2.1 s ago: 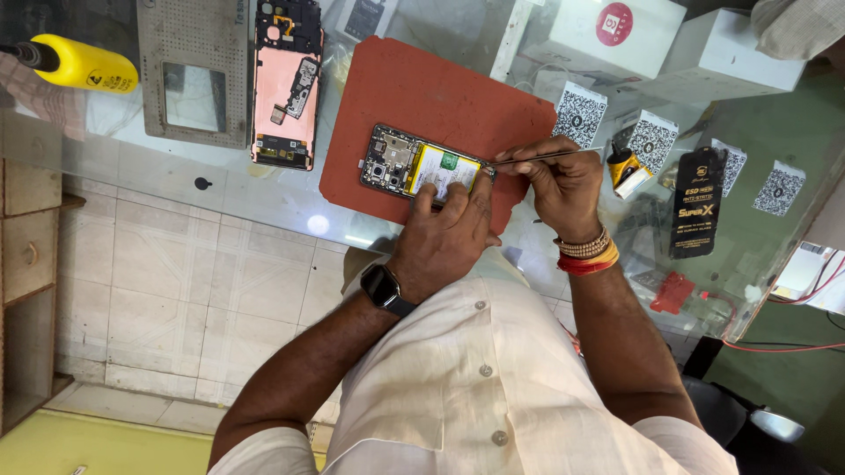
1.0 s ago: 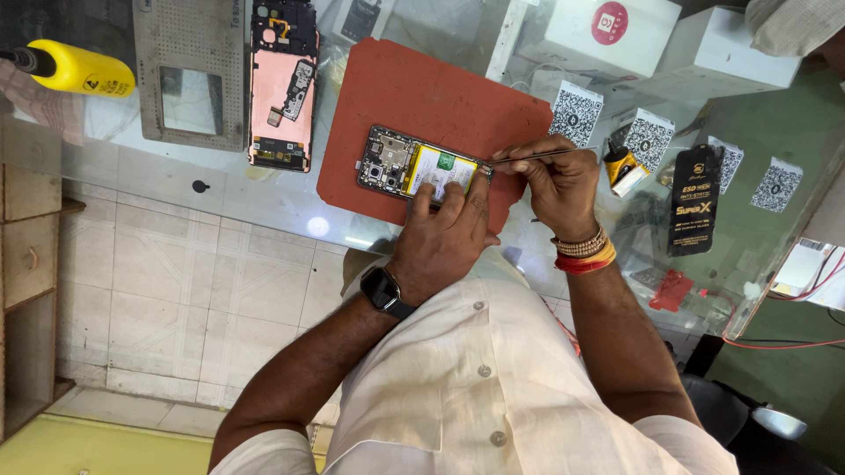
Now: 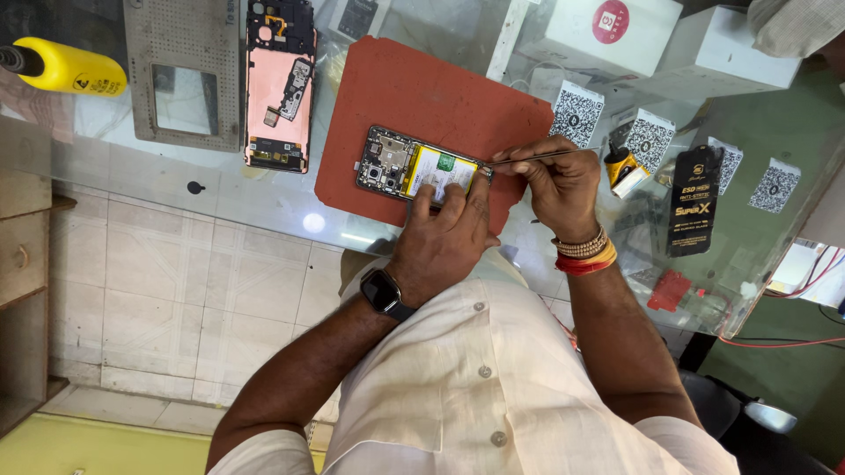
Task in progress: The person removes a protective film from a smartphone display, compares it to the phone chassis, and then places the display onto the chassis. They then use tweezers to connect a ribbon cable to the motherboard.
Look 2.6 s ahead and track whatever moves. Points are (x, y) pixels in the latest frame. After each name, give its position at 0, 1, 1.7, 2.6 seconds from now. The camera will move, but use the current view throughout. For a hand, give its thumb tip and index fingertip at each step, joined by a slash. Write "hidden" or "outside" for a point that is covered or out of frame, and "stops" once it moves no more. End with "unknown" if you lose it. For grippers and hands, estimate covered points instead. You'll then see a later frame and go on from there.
right hand: (518, 157)/(512, 159) (516, 155)/(510, 157) (524, 178)/(494, 165) (518, 192)/(494, 174)

